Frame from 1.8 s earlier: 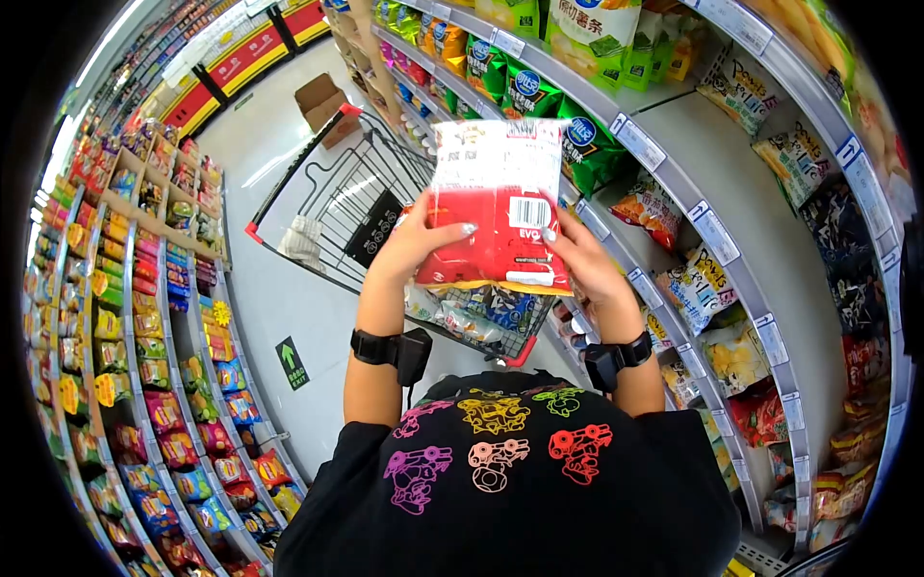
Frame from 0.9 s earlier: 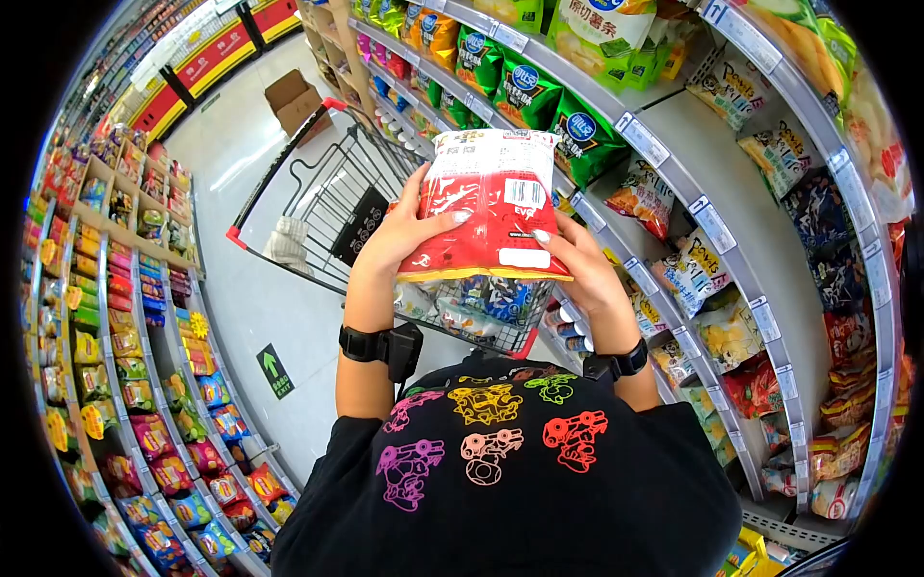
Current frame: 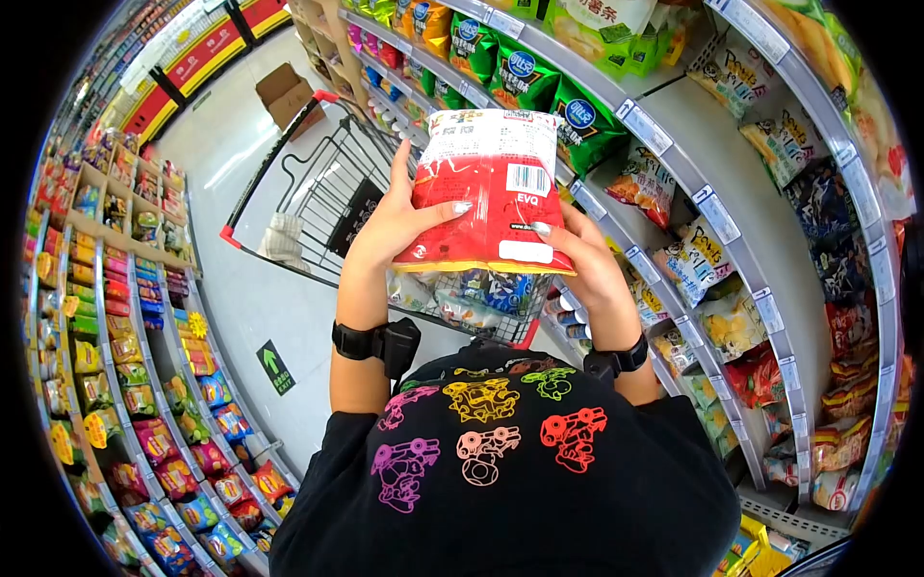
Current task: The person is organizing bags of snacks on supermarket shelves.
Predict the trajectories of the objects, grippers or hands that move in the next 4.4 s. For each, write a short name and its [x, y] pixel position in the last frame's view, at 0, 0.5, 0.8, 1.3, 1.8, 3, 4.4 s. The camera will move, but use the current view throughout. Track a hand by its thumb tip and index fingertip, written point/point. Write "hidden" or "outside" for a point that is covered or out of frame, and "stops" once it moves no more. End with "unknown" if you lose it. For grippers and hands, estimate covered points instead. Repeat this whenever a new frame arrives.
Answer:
red and white snack bag: [487, 192] [487, 199] [487, 200] [498, 212] [506, 246] [478, 245] [478, 245]
red and white snack bag: hidden hidden hidden [400, 221] [400, 221] [397, 216] [543, 304]
left hand: [460, 205]/[413, 145] [462, 210]/[425, 154] [461, 212]/[431, 154] [475, 204]/[451, 176] [488, 232]/[466, 230] [373, 216]/[367, 227] [515, 262]/[513, 199]
right hand: [542, 228]/[531, 199] [545, 234]/[531, 206] [547, 234]/[535, 207] [551, 234]/[549, 209] [540, 260]/[536, 239] [395, 228]/[422, 226] [537, 325]/[502, 303]

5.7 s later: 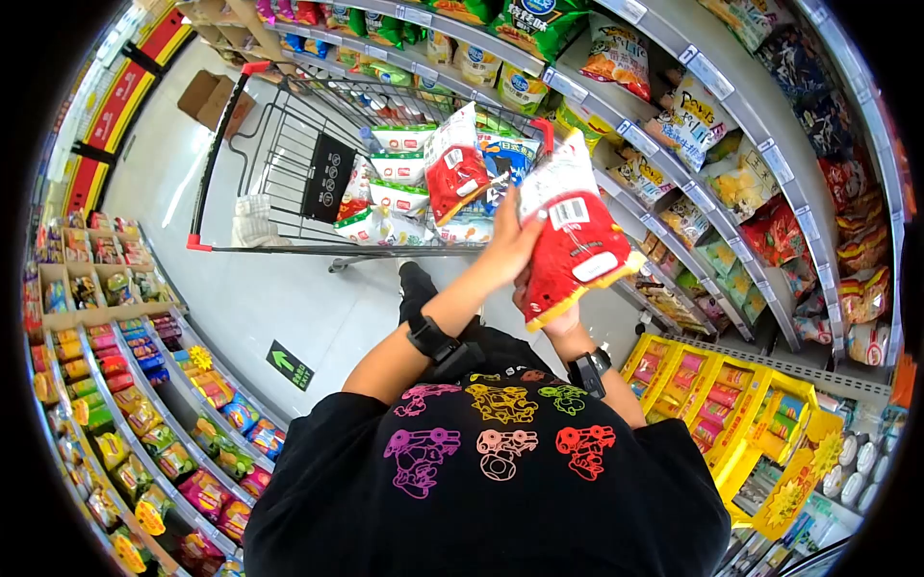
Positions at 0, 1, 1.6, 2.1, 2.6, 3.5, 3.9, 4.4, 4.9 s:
red and white snack bag: [572, 231] [554, 248] [419, 167] [392, 151] stops
red and white snack bag: [355, 189] [355, 189] [355, 189] [355, 189] [355, 189] [357, 191] [332, 134] [419, 76] [544, 158]
left hand: [538, 218]/[509, 186] [536, 236]/[509, 192] [389, 154]/[376, 147] [369, 146]/[368, 154] [365, 175]/[368, 178] [349, 211]/[343, 216] [335, 174]/[303, 159] [425, 133]/[358, 95] [498, 167]/[504, 156]
right hand: [573, 259]/[538, 250] [610, 254]/[574, 250] [434, 187]/[444, 174] [385, 165]/[408, 137] [339, 155]/[335, 143] [355, 157]/[356, 157] [332, 120]/[332, 116] [391, 87]/[382, 66] [622, 206]/[631, 160]

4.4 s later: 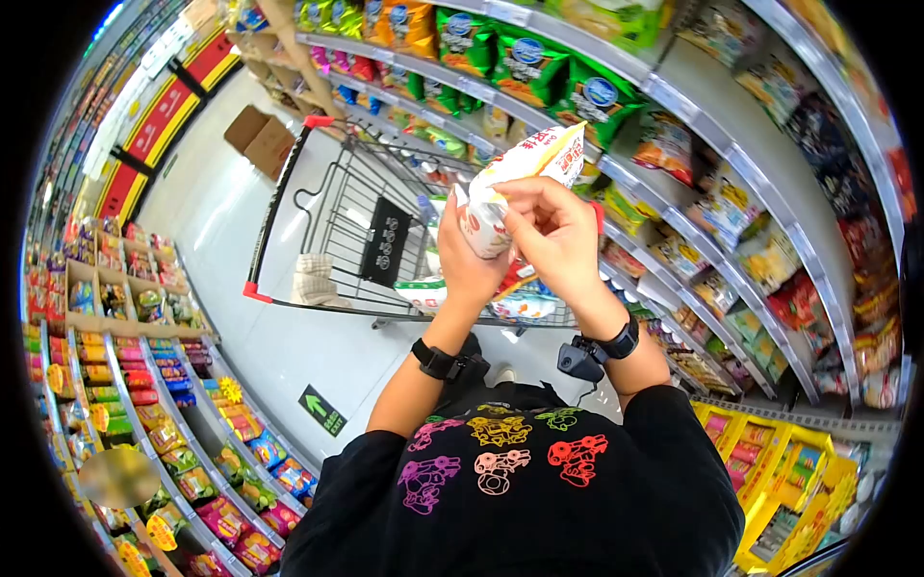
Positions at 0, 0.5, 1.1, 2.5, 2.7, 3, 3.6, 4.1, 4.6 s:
red and white snack bag: [517, 188] [607, 257] [601, 270] [511, 234] stops
left hand: [516, 239]/[458, 198] [584, 283]/[586, 269] [577, 276]/[584, 270] [498, 215]/[484, 212] [509, 210]/[490, 189] [555, 241]/[552, 232] outside unknown
right hand: [510, 214]/[502, 191] [678, 317]/[687, 274] [656, 321]/[651, 300] [529, 236]/[554, 214] [546, 230]/[575, 208] [645, 282]/[675, 248] unknown

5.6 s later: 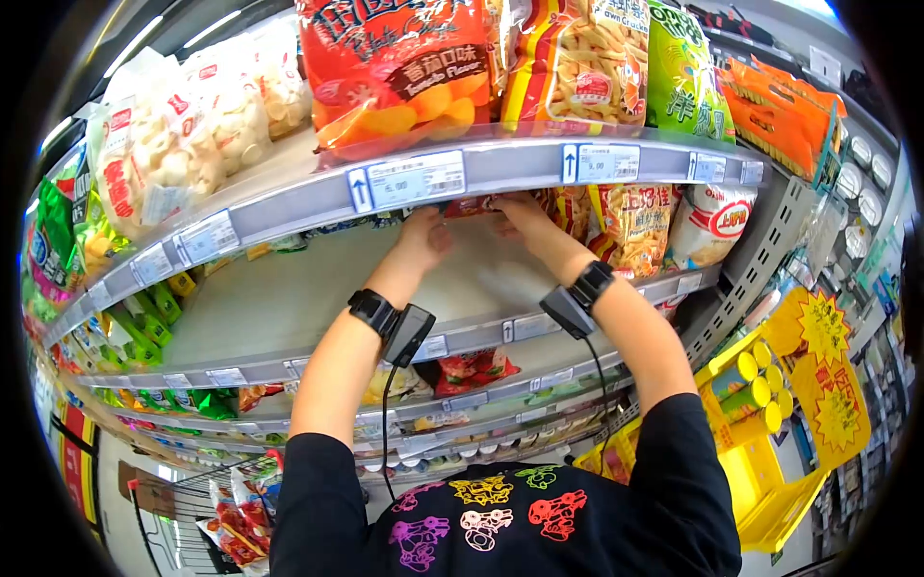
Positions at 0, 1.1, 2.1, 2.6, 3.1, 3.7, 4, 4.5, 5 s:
red and white snack bag: [471, 206] hidden [429, 315] [310, 424] [294, 444] [306, 461] [301, 468] [408, 444] [454, 323]
left hand: [435, 206]/[442, 216] [457, 205]/[446, 188] [364, 425]/[357, 352] [235, 543]/[232, 500] [223, 519]/[192, 479] [255, 524]/[228, 478] [255, 535]/[222, 484] [290, 533]/[264, 467] [319, 355]/[362, 323]
right hand: [492, 202]/[493, 198] [496, 203]/[500, 203] [469, 369]/[463, 348] [337, 441]/[323, 432] [284, 460]/[255, 454] [298, 478]/[261, 475] [298, 482]/[264, 477] [403, 467]/[370, 462] [491, 330]/[492, 305]

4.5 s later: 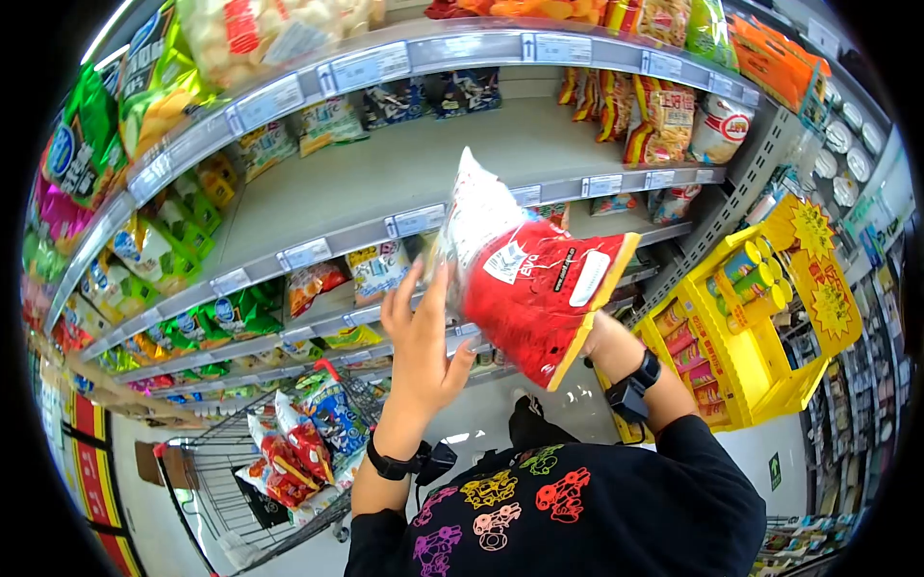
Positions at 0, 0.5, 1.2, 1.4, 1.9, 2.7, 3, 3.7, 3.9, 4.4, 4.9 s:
red and white snack bag: [527, 274] [573, 157] [557, 115] [539, 111] [522, 111] [547, 97] [525, 88] stops
left hand: [480, 339]/[444, 267] [520, 144]/[522, 141] [564, 110]/[545, 87] [538, 110]/[532, 92] [509, 108]/[505, 97] [557, 88]/[554, 84] [527, 144]/[512, 107] [366, 504]/[357, 499] [364, 510]/[357, 505] [309, 478]/[313, 478] [317, 468]/[332, 469]
right hand: [553, 269]/[509, 282] [617, 150]/[606, 142] [572, 88]/[574, 73] [558, 78]/[559, 69] [557, 95]/[556, 94] [563, 92]/[556, 86] [579, 136]/[572, 109] [381, 461]/[378, 461] [359, 470]/[361, 468] [311, 457]/[330, 454] [332, 441]/[340, 445]

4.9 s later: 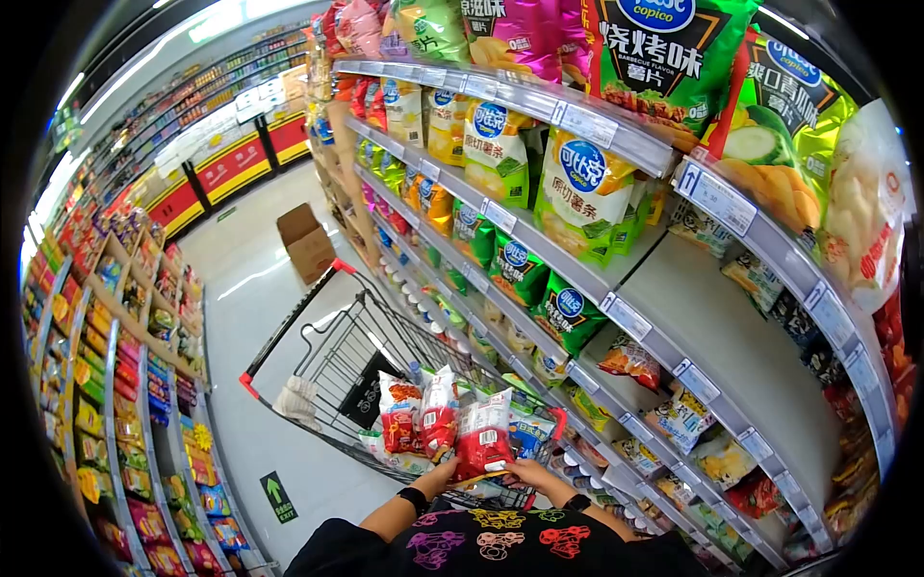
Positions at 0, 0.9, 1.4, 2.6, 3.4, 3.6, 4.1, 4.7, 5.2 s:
red and white snack bag: [484, 437] [458, 455] [590, 561] [837, 466] [833, 428] [837, 427] [846, 420] stops
left hand: [459, 456]/[464, 467] [432, 476]/[451, 485] outside [848, 473]/[843, 470] [843, 431]/[849, 416] [844, 431]/[852, 409] [741, 572]/[780, 541] outside [438, 534]/[437, 499]
right hand: [504, 464]/[501, 470] [470, 518]/[471, 508] outside [865, 464]/[865, 456] [863, 429]/[865, 423] [855, 447]/[868, 440] unknown

